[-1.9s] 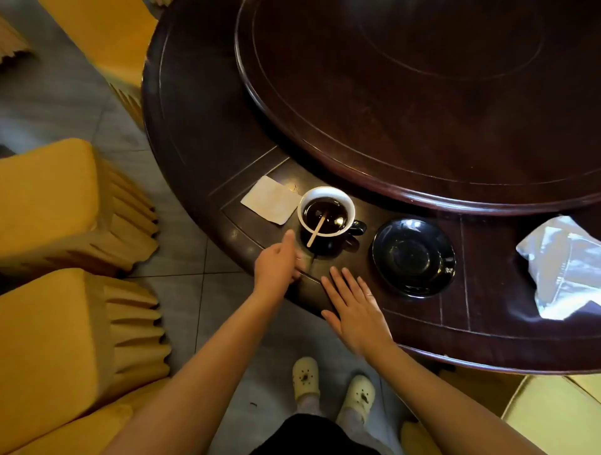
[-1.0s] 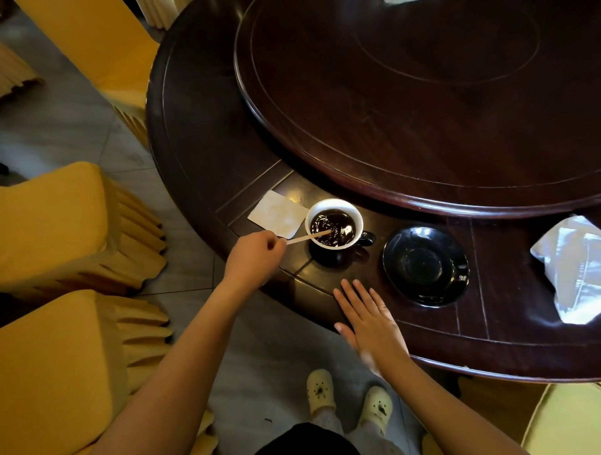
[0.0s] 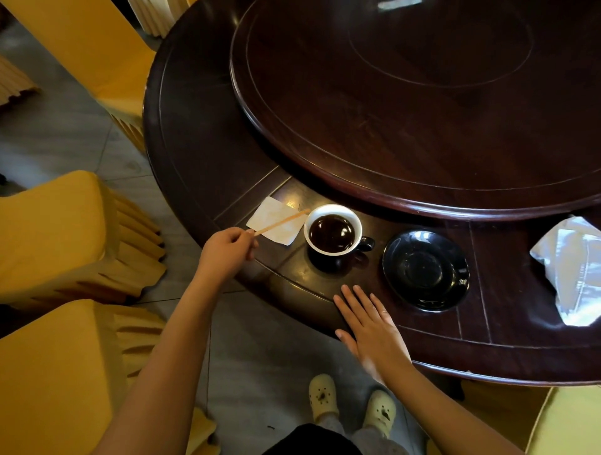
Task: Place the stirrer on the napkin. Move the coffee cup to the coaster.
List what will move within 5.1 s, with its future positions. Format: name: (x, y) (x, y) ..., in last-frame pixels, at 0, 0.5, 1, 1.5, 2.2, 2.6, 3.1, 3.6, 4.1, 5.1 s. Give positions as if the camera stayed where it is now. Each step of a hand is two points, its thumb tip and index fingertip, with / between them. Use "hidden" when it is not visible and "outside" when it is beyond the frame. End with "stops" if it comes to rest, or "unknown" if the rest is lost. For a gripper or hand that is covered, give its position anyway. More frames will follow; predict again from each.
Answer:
wooden stirrer: (279, 223) (266, 236) (268, 239) (266, 243) stops
black and white coffee cup: (333, 235) (333, 235) (333, 235) (333, 235) (333, 233) (333, 231) (393, 227) (433, 262) (436, 265) (439, 265)
left hand: (249, 228)/(258, 245) (246, 255)/(258, 266) (257, 258)/(253, 276) (320, 282)/(302, 254) (327, 281)/(303, 257) (326, 282)/(302, 258) (326, 282)/(302, 259) (325, 281)/(301, 258) (328, 278)/(306, 254) (376, 296)/(354, 271)
right hand: (338, 324)/(344, 298) (338, 325)/(343, 299) (337, 328)/(342, 299) (368, 263)/(369, 247) (360, 243)/(362, 250) (361, 244)/(363, 252) (421, 242)/(421, 252) (463, 277)/(466, 288) (465, 275)/(464, 278) (474, 273)/(465, 261)

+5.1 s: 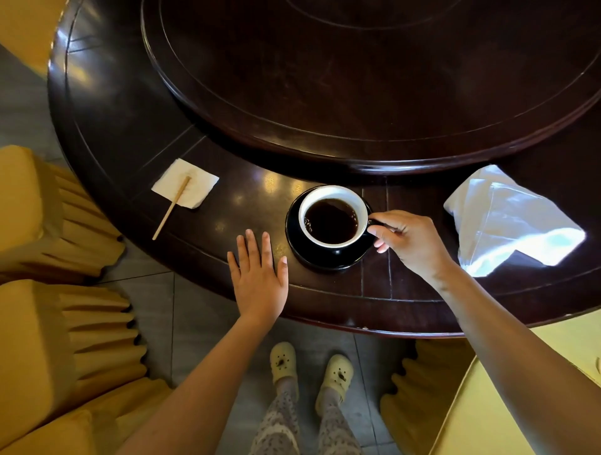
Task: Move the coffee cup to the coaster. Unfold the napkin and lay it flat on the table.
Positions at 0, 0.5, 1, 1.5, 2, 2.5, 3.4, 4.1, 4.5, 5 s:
white cloth napkin: (505, 220) (505, 220) (505, 220) (505, 220) (497, 216) (496, 212) outside outside outside outside
left hand: (281, 257)/(261, 233) (282, 257)/(262, 232) (285, 264)/(265, 234) (346, 305)/(341, 297) (489, 268)/(470, 249) (484, 243)/(485, 249) outside outside outside outside
right hand: (372, 228)/(366, 215) (370, 229)/(365, 218) (389, 239)/(390, 224) (467, 256)/(455, 240) (502, 237)/(477, 230) (511, 236)/(510, 239) outside unknown

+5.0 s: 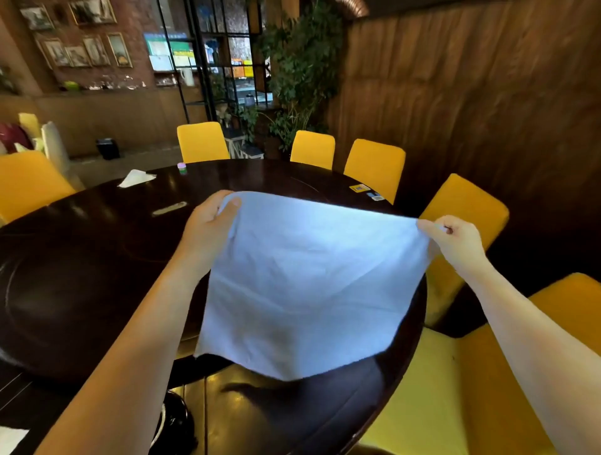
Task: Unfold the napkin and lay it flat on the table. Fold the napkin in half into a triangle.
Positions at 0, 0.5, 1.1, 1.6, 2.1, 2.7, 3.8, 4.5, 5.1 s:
white cloth napkin: (308, 281) (327, 299) (286, 314) (279, 322) (287, 330) (282, 315) (282, 314) (254, 303) (241, 310)
left hand: (238, 197)/(251, 198) (250, 216)/(261, 222) (194, 258)/(197, 271) (235, 281)/(229, 271) (233, 289)/(219, 280) (287, 370)/(276, 356) (274, 379)/(259, 365) (279, 278)/(276, 281) (193, 283)/(198, 284)
right hand: (420, 220)/(434, 238) (436, 181)/(435, 202) (319, 205)/(325, 216) (245, 280)/(241, 268) (303, 261)/(302, 247) (309, 348)/(302, 336) (369, 310)/(370, 312) (265, 266)/(262, 268) (187, 270)/(188, 273)

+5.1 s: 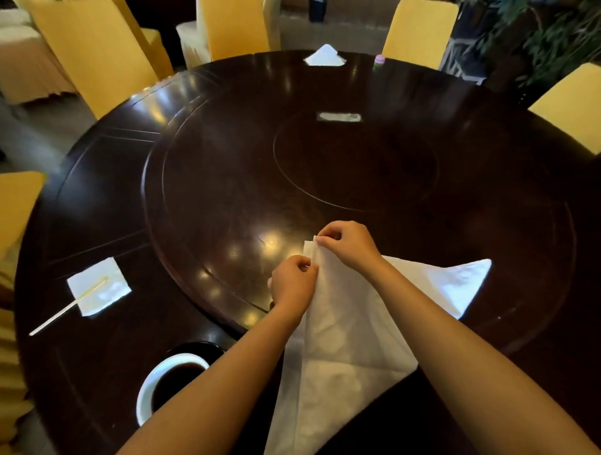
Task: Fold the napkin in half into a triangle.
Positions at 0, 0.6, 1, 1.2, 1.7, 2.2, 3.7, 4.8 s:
white cloth napkin: (349, 333) (349, 327) (350, 323) (353, 321) (354, 320) (356, 319) (367, 314) (358, 328)
left hand: (314, 260)/(319, 265) (301, 257)/(304, 261) (302, 259)/(301, 257) (301, 261)/(299, 251) (313, 246)/(313, 242) (313, 239)/(314, 239) (378, 344)/(371, 314) outside/(295, 442)
right hand: (316, 236)/(315, 239) (306, 238)/(311, 243) (335, 248)/(345, 250) (393, 252)/(394, 259) (491, 271)/(478, 270) (496, 274)/(496, 270) (378, 329)/(381, 296) (374, 381)/(375, 338)

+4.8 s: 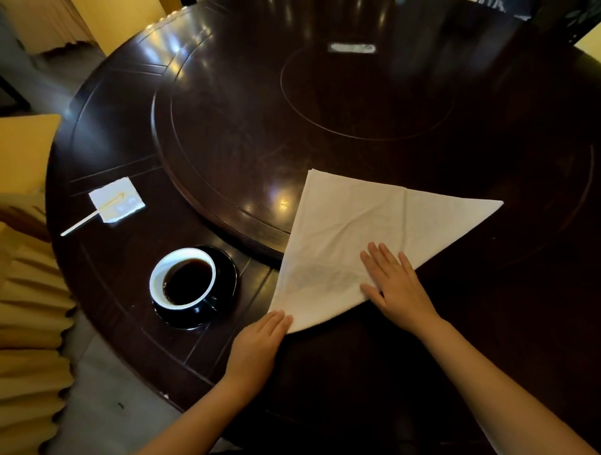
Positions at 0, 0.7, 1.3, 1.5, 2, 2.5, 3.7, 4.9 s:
white cloth napkin: (351, 239) (364, 231) (369, 224) stops
left hand: (271, 358)/(287, 327) (283, 210)/(284, 208) (316, 176)/(308, 180) (314, 178)/(306, 179) (304, 181)/(307, 169) (307, 171)/(306, 161) (333, 207)/(326, 183) (345, 200)/(336, 176)
right hand: (361, 283)/(367, 248) (388, 281)/(390, 276) (391, 267)/(398, 279) (391, 267)/(398, 278) (394, 272)/(397, 279) (393, 273)/(395, 277) (368, 265)/(381, 237) (385, 227)/(397, 207)

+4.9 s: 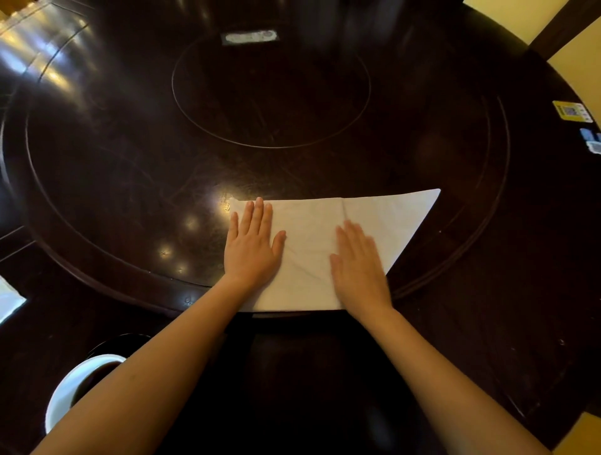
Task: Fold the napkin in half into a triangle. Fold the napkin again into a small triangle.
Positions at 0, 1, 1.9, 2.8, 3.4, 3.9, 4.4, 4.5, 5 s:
white cloth napkin: (313, 250) (315, 251) (294, 254) (292, 253) (291, 254) (300, 269) (305, 357) (306, 382) (309, 428)
left hand: (282, 230)/(265, 202) (296, 245)/(284, 214) (278, 256)/(272, 233) (256, 197)/(259, 191) (247, 196)/(255, 188) (333, 334)/(344, 293) (321, 422)/(339, 389) outside/(339, 418) (229, 451)/(249, 416)
right hand: (333, 251)/(340, 224) (408, 231)/(422, 222) (290, 224)/(293, 202) (361, 298)/(359, 289) (361, 294)/(359, 298) (358, 324)/(358, 320) (370, 423)/(360, 397) (370, 440)/(363, 406) outside

